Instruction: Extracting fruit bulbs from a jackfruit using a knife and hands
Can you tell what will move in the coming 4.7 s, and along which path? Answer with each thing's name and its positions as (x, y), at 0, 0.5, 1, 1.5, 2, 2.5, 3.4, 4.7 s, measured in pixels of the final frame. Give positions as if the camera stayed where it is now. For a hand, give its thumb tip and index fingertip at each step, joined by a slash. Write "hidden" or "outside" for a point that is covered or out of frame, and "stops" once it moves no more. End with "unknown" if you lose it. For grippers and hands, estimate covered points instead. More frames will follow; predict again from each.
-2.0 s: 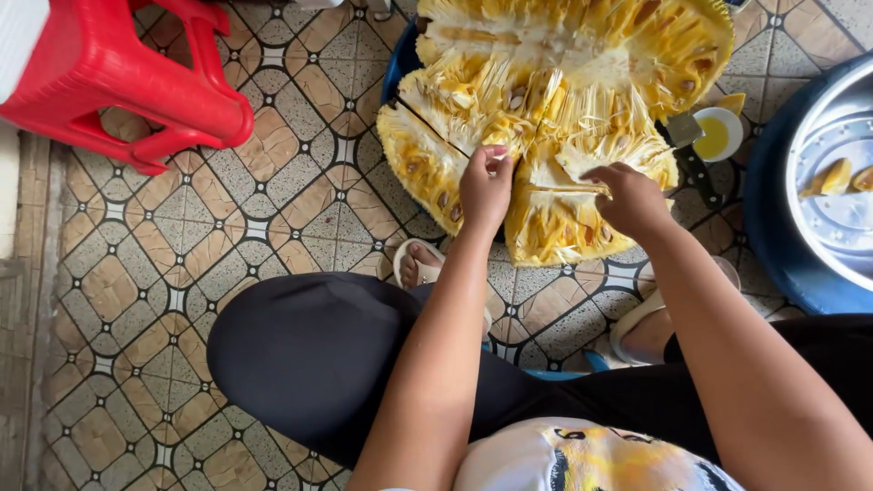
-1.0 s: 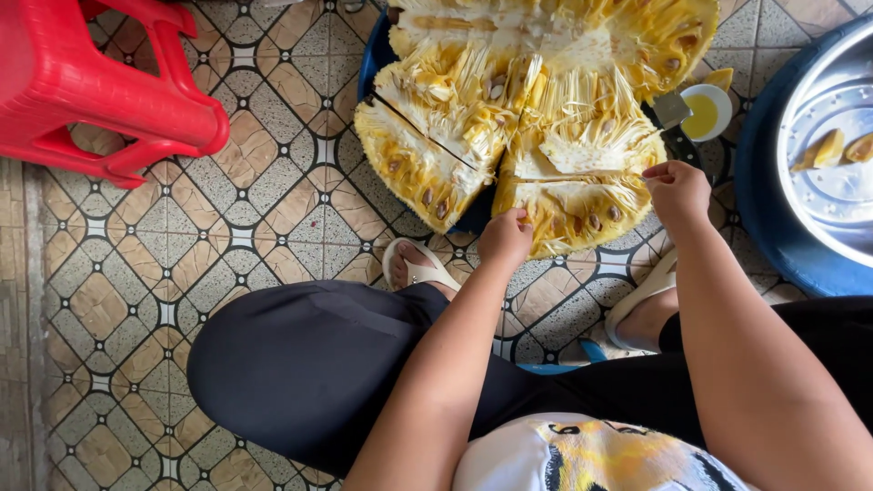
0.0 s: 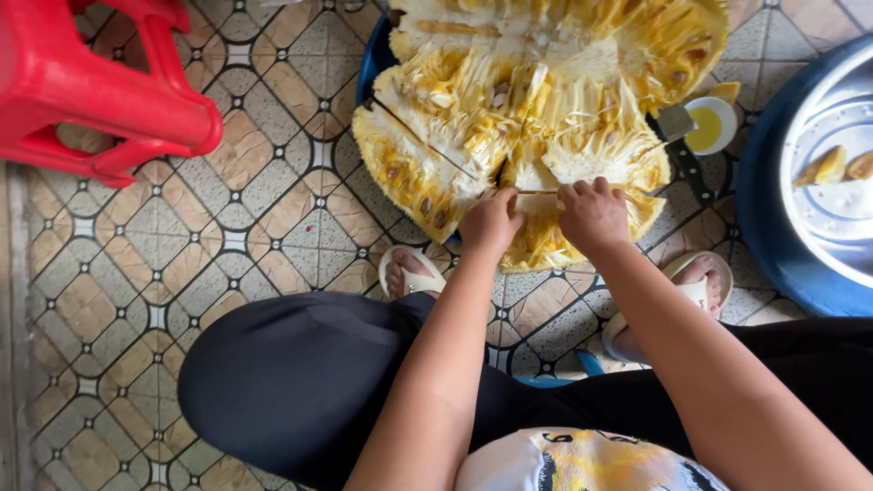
left hand: (521, 214)/(516, 194) (518, 214)/(515, 196) (523, 225)/(522, 227) (531, 228)/(529, 222) (541, 233)/(533, 213) (544, 227)/(544, 220) (548, 202)/(547, 211) (521, 251)/(529, 245)
right hand: (562, 213)/(563, 196) (579, 208)/(575, 195) (595, 224)/(590, 222) (577, 231)/(565, 220) (560, 237)/(560, 223) (567, 221)/(562, 216) (555, 219)/(543, 200) (527, 251)/(538, 247)

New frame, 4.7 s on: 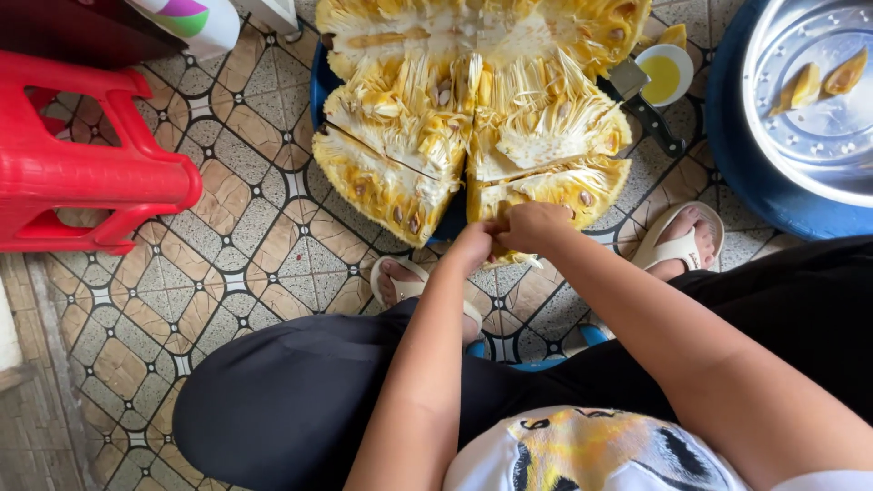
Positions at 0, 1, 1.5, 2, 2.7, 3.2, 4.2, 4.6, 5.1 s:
cut jackfruit wedge: (543, 202) (550, 202) (529, 207) (540, 226) (543, 207) (538, 196) (539, 194) (540, 193) (542, 204)
plump yellow jackfruit bulb: hidden hidden (554, 214) (630, 131) (795, 91) (755, 98) stops
small yellow jackfruit bulb: hidden hidden hidden hidden hidden hidden (524, 238) (513, 225) (527, 181)
left hand: (498, 239)/(507, 231) (484, 204)/(477, 202) (486, 200)/(477, 199) (524, 141)/(530, 129) (511, 174)/(508, 175) (501, 236)/(508, 216) (516, 264)/(515, 239) (507, 247)/(514, 230) (494, 220)/(495, 216)
right hand: (499, 240)/(512, 232) (522, 231)/(523, 241) (542, 196)/(542, 193) (643, 106)/(594, 120) (770, 100)/(747, 105) (539, 221)/(516, 204) (535, 254)/(528, 235) (520, 227)/(527, 228) (528, 186)/(529, 186)

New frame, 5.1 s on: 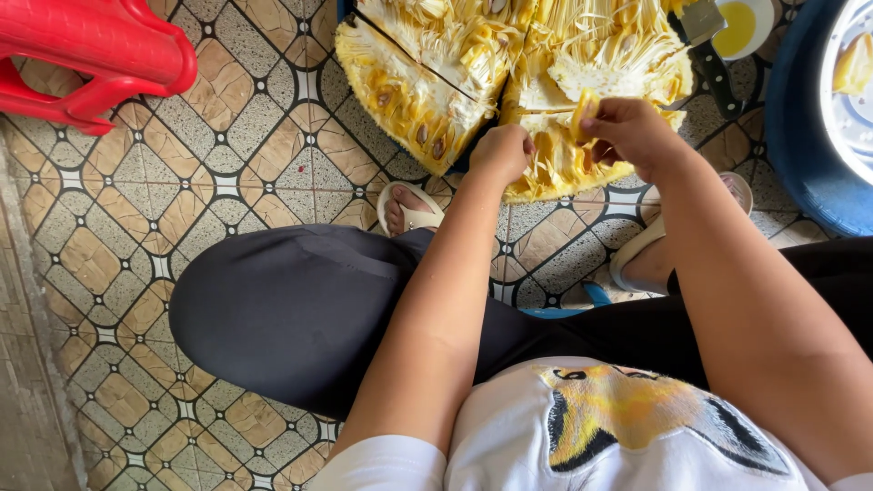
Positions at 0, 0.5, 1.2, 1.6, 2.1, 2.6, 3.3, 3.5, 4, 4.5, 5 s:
small yellow jackfruit bulb: (585, 116) (854, 56) (854, 123) stops
left hand: (530, 159)/(531, 156) (524, 141)/(538, 143) (538, 151)/(557, 120) (548, 142)/(563, 119) (546, 137)/(561, 129) (546, 135)/(560, 136) (551, 132)/(552, 138) (554, 133)/(556, 142) (549, 143)/(557, 129) (547, 153)/(560, 137) (551, 145)/(560, 133)
right hand: (581, 124)/(581, 125) (839, 79)/(853, 78) (583, 144)/(570, 135) (584, 160)/(567, 127) (584, 161)/(586, 135) (555, 164)/(567, 150) (565, 186)/(568, 176) (561, 185)/(561, 178) (582, 186)/(581, 175) (576, 192)/(580, 187) (584, 186)/(586, 182)

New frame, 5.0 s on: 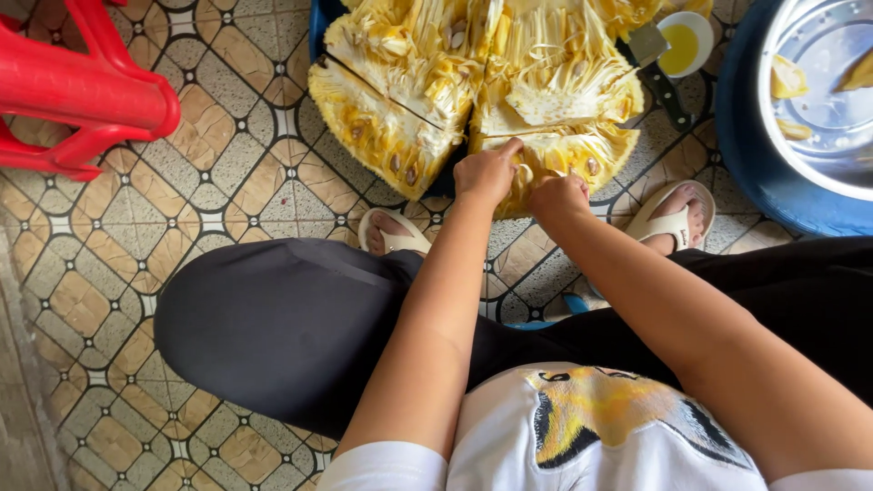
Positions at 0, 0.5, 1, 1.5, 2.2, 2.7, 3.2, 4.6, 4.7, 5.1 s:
long yellow jackfruit bulb: hidden hidden (558, 183) (541, 181) (537, 184) (583, 157) (640, 119) outside stops
left hand: (514, 165)/(521, 153) (513, 162)/(520, 149) (522, 177)/(528, 171) (536, 192)/(533, 190) (518, 193)/(527, 194) (523, 196)/(519, 194) (586, 190)/(571, 166) (544, 205)/(546, 207) stops
right hand: (551, 200)/(553, 197) (564, 201)/(571, 199) (571, 202)/(552, 179) (547, 194)/(547, 193) (553, 196)/(559, 198) (584, 182)/(575, 163) (637, 107)/(611, 95) (557, 202)/(554, 199) (560, 206)/(550, 199) (567, 214)/(548, 196)

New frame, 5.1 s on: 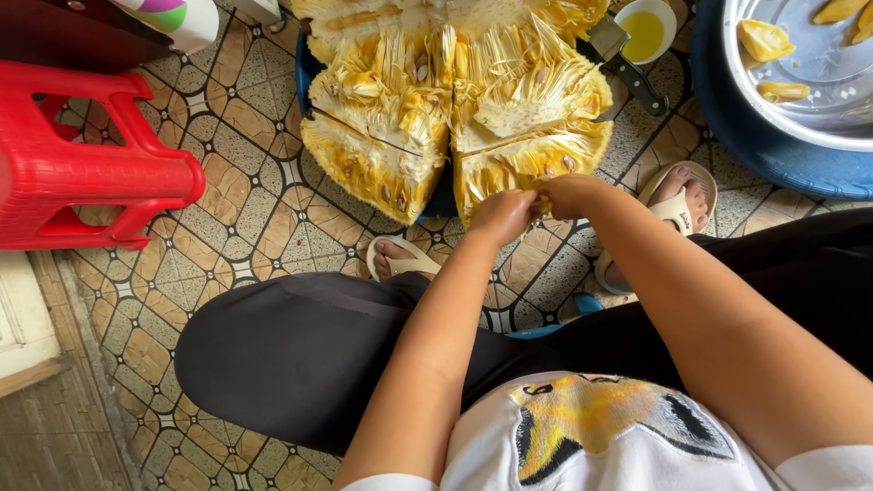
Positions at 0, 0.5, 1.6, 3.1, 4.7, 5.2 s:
cut jackfruit wedge: (532, 166) (521, 179) (521, 179) (527, 180) (520, 180) (520, 180)
slim yellow jackfruit bulb: (540, 205) (534, 176) (462, 88) (820, 38) stops
narrow yellow jackfruit bulb: hidden hidden hidden (552, 177) (513, 140) (506, 266)
left hand: (523, 211)/(532, 213) (512, 183)/(512, 180) (442, 95)/(451, 87) (519, 154)/(522, 155) (511, 135)/(509, 117) (485, 122)/(483, 119)
right hand: (555, 217)/(535, 203) (540, 182)/(528, 177) (563, 49)/(555, 60) (549, 168)/(547, 167) (515, 141)/(503, 125) (492, 221)/(506, 255)

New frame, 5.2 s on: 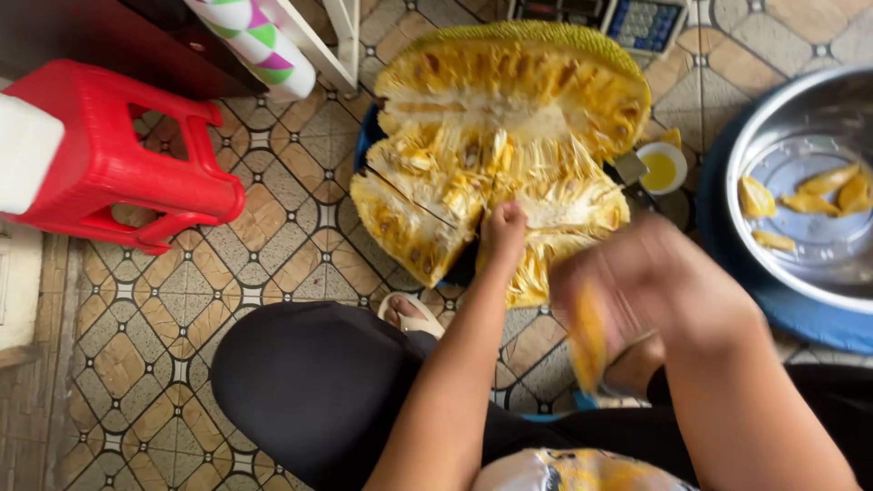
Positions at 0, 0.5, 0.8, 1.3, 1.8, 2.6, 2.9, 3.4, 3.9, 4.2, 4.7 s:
left hand: (525, 211)/(523, 208) (532, 223)/(538, 217) (546, 254)/(546, 241) (554, 262)/(548, 253) (556, 262)/(557, 242) (558, 258)/(558, 243) (555, 254)/(558, 244) (545, 256)/(551, 249) stops
right hand: (590, 296)/(581, 326) (608, 120)/(608, 144) (582, 221)/(586, 216) (554, 266)/(567, 246) (595, 262)/(595, 253) (567, 272)/(583, 252) (566, 265)/(583, 251) (558, 255)/(573, 247) (562, 252)/(564, 244) stops

